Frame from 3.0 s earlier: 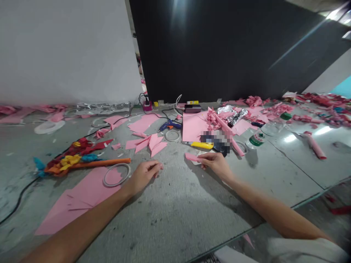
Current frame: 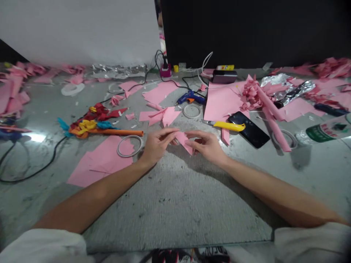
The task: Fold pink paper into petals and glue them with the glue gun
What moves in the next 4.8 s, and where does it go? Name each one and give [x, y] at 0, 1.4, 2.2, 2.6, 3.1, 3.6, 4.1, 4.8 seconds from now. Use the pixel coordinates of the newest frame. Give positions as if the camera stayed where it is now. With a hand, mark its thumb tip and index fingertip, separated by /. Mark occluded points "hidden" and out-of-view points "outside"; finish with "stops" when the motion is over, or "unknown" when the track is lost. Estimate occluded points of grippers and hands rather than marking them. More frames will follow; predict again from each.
folded pink paper petal: [184, 142] [185, 139] [191, 134] [196, 131] [191, 140] [190, 140] [189, 136] [185, 131]
folded pink paper petal: [171, 116] [171, 116] [175, 112] [176, 126] [187, 131] [187, 132] [186, 132] [183, 130]
left hand: [178, 133]/[180, 132] [159, 120]/[162, 115] [176, 116]/[175, 114] [175, 122]/[174, 130] [188, 134]/[187, 141] [190, 137]/[190, 139] [183, 130]/[180, 126] [178, 126]/[172, 126]
right hand: [185, 143]/[183, 135] [186, 141]/[186, 139] [190, 136]/[189, 134] [196, 131]/[193, 132] [192, 133]/[190, 134] [191, 138]/[190, 135] [192, 134]/[188, 132] [194, 133]/[194, 132]

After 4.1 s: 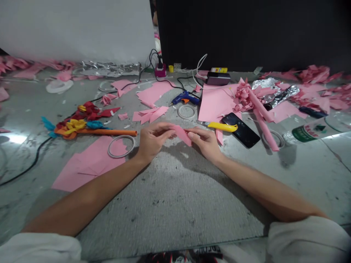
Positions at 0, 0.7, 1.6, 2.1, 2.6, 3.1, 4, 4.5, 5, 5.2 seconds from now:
folded pink paper petal: [180, 132] [177, 130] [177, 135] [177, 136] [177, 136] [181, 134] [183, 133] [179, 137] [173, 142] [171, 145]
left hand: [177, 131]/[174, 127] [173, 126]/[167, 127] [177, 131]/[178, 130] [183, 138]/[187, 132] [182, 138]/[187, 127] [178, 136]/[184, 130] [180, 138]/[183, 137] [179, 134]/[180, 137] unknown
right hand: [186, 134]/[183, 132] [188, 133]/[189, 132] [187, 134]/[187, 132] [187, 136]/[187, 134] [186, 136]/[187, 136] [186, 136]/[187, 133] [187, 135]/[188, 133] [186, 136]/[189, 133] [189, 132]/[193, 131] [191, 130]/[194, 129]

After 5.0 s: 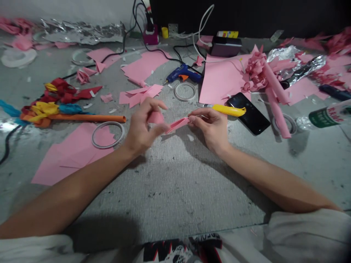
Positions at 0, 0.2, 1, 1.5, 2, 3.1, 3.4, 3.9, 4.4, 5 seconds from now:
folded pink paper petal: [178, 125] [180, 123] [176, 116] [178, 115] [181, 109] [171, 124] [172, 123] [175, 127] [178, 126] [180, 126]
folded pink paper petal: [169, 130] [166, 133] [147, 113] [146, 114] [143, 113] [158, 107] [171, 117] [173, 124] [176, 124] [179, 124]
right hand: [188, 117]/[192, 115] [190, 115]/[194, 114] [184, 121]/[185, 118] [188, 114]/[191, 118] [194, 108]/[197, 112] [183, 126]/[184, 127] [184, 125]/[184, 125] [184, 125]/[185, 125] [186, 123]/[188, 115] [186, 123]/[188, 115]

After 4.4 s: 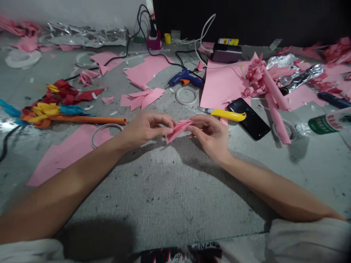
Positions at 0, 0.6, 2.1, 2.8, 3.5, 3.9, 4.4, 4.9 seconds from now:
folded pink paper petal: [179, 130] [181, 130] [174, 130] [176, 128] [180, 124] [179, 125] [180, 126] [178, 122]
folded pink paper petal: [177, 128] [180, 128] [173, 129] [175, 126] [179, 122] [178, 123] [179, 125] [177, 121]
left hand: [175, 132]/[173, 133] [177, 134]/[176, 132] [181, 134]/[180, 129] [178, 130]/[178, 129] [171, 123]/[179, 114] [174, 127]/[181, 113] [176, 127]/[186, 117] [172, 121]/[178, 118]
right hand: [187, 127]/[190, 120] [187, 127]/[189, 120] [184, 128]/[185, 128] [181, 131]/[179, 131] [185, 125]/[180, 125] [184, 126]/[178, 125] [184, 130]/[176, 118] [187, 123]/[190, 123]

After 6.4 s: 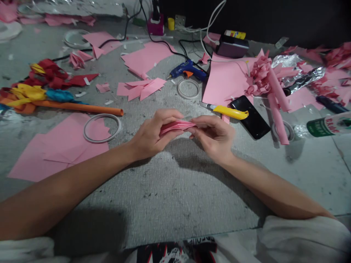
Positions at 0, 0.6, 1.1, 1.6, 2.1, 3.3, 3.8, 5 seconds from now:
folded pink paper petal: [177, 125] [179, 127] [181, 128] [182, 129] [179, 130] [179, 129] [183, 129] [177, 130]
left hand: [179, 133]/[182, 118] [180, 128]/[181, 130] [179, 128]/[178, 132] [180, 132]/[178, 131] [181, 129]/[180, 131] [183, 129]/[182, 132] [183, 130]/[181, 135] [186, 133]/[187, 134]
right hand: [188, 131]/[190, 123] [187, 130]/[185, 127] [186, 130]/[183, 126] [186, 132]/[183, 128] [185, 132]/[184, 126] [184, 132]/[184, 127] [183, 134]/[183, 132] [186, 133]/[184, 133]

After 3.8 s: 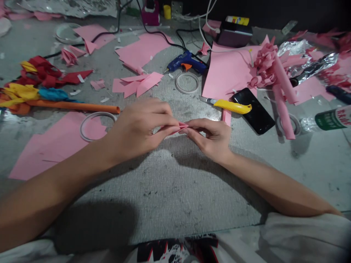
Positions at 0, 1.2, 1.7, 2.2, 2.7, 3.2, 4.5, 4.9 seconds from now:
folded pink paper petal: [181, 127] [175, 129] [176, 130] [177, 124] [174, 125] [174, 114] [171, 117] [178, 117]
folded pink paper petal: [180, 126] [174, 128] [175, 129] [176, 122] [173, 123] [172, 111] [170, 116] [177, 117]
left hand: [180, 127]/[179, 133] [183, 130]/[185, 131] [182, 131]/[189, 127] [179, 129]/[180, 121] [179, 130]/[180, 117] [170, 117]/[158, 108] [169, 118]/[172, 105] [171, 114]/[172, 121]
right hand: [181, 131]/[181, 129] [184, 130]/[182, 130] [185, 128]/[184, 129] [186, 128]/[187, 125] [186, 124]/[186, 124] [185, 120]/[185, 122] stops

